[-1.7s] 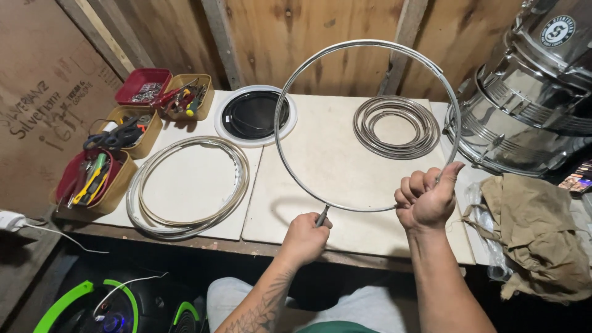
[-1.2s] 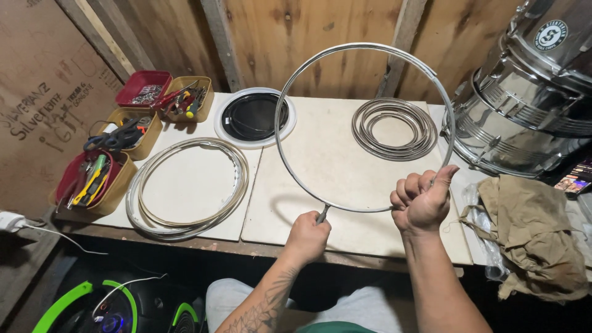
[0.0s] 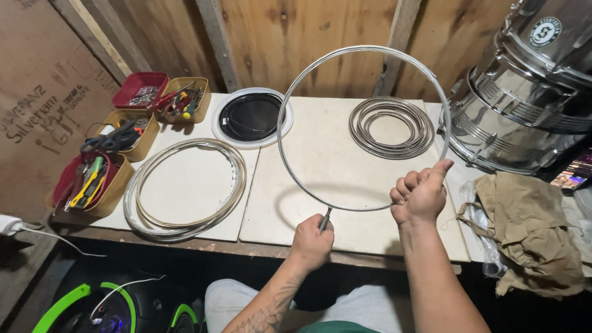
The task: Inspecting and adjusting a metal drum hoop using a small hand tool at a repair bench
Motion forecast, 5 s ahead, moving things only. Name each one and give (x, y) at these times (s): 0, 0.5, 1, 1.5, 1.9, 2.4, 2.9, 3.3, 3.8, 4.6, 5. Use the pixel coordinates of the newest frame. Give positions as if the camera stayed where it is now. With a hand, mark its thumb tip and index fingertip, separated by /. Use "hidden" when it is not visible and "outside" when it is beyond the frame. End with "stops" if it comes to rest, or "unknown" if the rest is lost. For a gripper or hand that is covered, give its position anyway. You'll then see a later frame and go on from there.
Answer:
silver metal drum hoop: (364, 128) (362, 129) (364, 125) (365, 127) (365, 128) (366, 138) (361, 179) (351, 180) stops
small dark metal pliers: (326, 220) (329, 218) (328, 219) (333, 217) (333, 217) (333, 223) (280, 208) (277, 209) stops
left hand: (326, 232)/(329, 234) (332, 231)/(336, 232) (330, 232)/(334, 233) (336, 231)/(339, 233) (338, 230)/(338, 235) (345, 240)/(344, 244) (288, 214)/(292, 211) (280, 213)/(283, 212) stops
right hand: (449, 161)/(426, 187) (449, 164)/(423, 193) (450, 161)/(426, 187) (450, 164)/(424, 192) (448, 165)/(423, 193) (442, 165)/(420, 190) (417, 192)/(401, 203) (390, 197)/(383, 209) stops

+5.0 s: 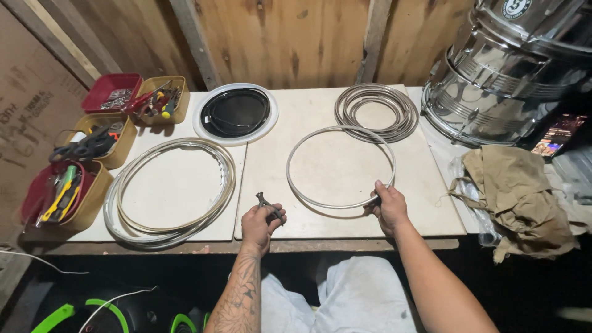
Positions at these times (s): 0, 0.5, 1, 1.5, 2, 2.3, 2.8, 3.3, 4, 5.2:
silver metal drum hoop: (341, 167) (341, 166) (339, 167) (343, 174) (343, 154) (350, 136) (355, 131) (350, 133) (351, 126) (340, 128)
small dark metal pliers: (266, 206) (268, 202) (269, 203) (268, 204) (295, 235) (304, 226) (314, 220) (316, 218) (313, 216) (312, 214)
left hand: (273, 210)/(275, 207) (273, 204)/(274, 203) (274, 204)/(273, 204) (273, 206)/(274, 207) (303, 246)/(301, 249) (308, 232)/(308, 242) (315, 235)/(324, 230) (318, 235)/(325, 230) (316, 230)/(322, 229) (315, 228)/(318, 233)
right hand: (377, 180)/(375, 191) (392, 175)/(381, 177) (384, 180)/(380, 178) (398, 174)/(387, 174) (408, 156)/(397, 179) (431, 146)/(416, 174) (446, 145)/(429, 176) (439, 148)/(425, 179) (440, 136)/(424, 166) (429, 144)/(414, 176)

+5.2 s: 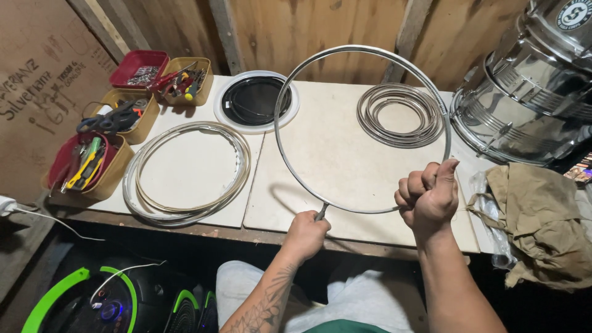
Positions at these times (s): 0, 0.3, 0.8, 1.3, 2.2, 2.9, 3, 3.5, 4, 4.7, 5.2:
small dark metal pliers: (322, 213) (321, 216) (325, 214) (326, 217) (329, 217) (332, 215) (332, 215) (330, 217) (333, 217) (332, 220) (336, 216)
left hand: (324, 227)/(326, 232) (321, 229)/(327, 231) (326, 228)/(330, 230) (328, 231)/(332, 233) (329, 228)/(332, 233) (337, 230)/(341, 231) (334, 230)/(336, 231) (331, 231)/(338, 230) (337, 233)/(341, 231) (333, 231)/(336, 234) (338, 230)/(345, 229)

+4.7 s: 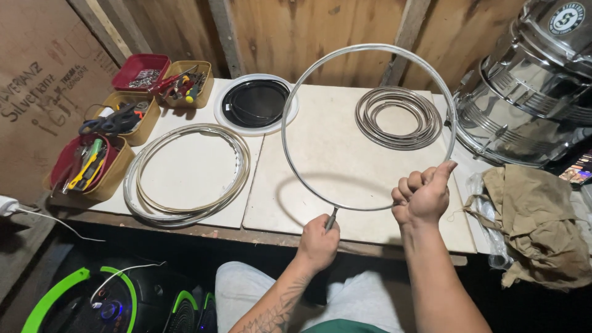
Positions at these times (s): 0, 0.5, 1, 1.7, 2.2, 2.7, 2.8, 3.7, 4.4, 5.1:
silver metal drum hoop: (368, 128) (365, 125) (365, 125) (367, 167) (356, 178) (355, 178) (355, 179) (357, 177) stops
small dark metal pliers: (331, 220) (335, 216) (334, 218) (295, 210) (280, 196) (279, 196) (279, 195) (280, 196) stops
left hand: (332, 231)/(335, 235) (337, 230)/(344, 229) (335, 231)/(340, 234) (302, 222)/(307, 224) (282, 199)/(287, 201) (282, 199)/(285, 201) (282, 200)/(285, 201) (285, 199)/(289, 200) stops
right hand: (451, 161)/(432, 186) (452, 161)/(429, 189) (450, 160)/(428, 188) (431, 176)/(415, 193) (403, 188)/(394, 196) (405, 188)/(395, 194) (405, 188)/(394, 194) (404, 186)/(395, 193) (408, 185)/(399, 191) (411, 182)/(400, 189)

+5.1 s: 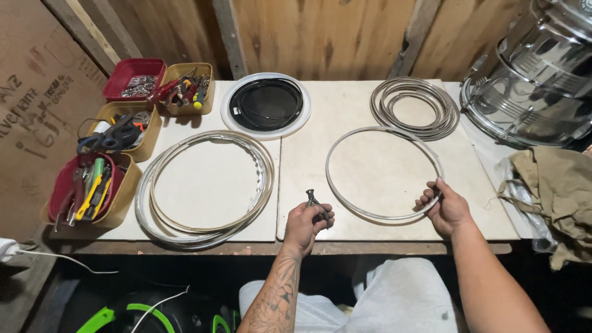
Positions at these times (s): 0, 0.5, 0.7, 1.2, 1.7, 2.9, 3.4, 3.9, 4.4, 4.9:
silver metal drum hoop: (384, 173) (387, 174) (385, 165) (378, 161) (372, 192) (415, 138) (413, 137) (424, 130) (428, 129) (421, 133)
small dark metal pliers: (314, 203) (315, 204) (316, 211) (335, 231) (345, 228) (364, 235) (362, 231) (363, 220) stops
left hand: (321, 208)/(323, 207) (320, 209)/(322, 208) (326, 218)/(327, 218) (347, 234)/(338, 226) (351, 235)/(346, 232) (368, 250)/(371, 250) (365, 246)/(369, 241) (369, 233)/(370, 233) (364, 231)/(362, 237) (370, 234)/(369, 239)
right hand: (438, 176)/(427, 184) (452, 178)/(438, 180) (454, 174)/(437, 185) (454, 170)/(435, 194) (441, 182)/(429, 192) (519, 138)/(499, 161) (518, 140)/(499, 165) (538, 144)/(515, 174) (530, 139)/(513, 161) (523, 145)/(503, 168)

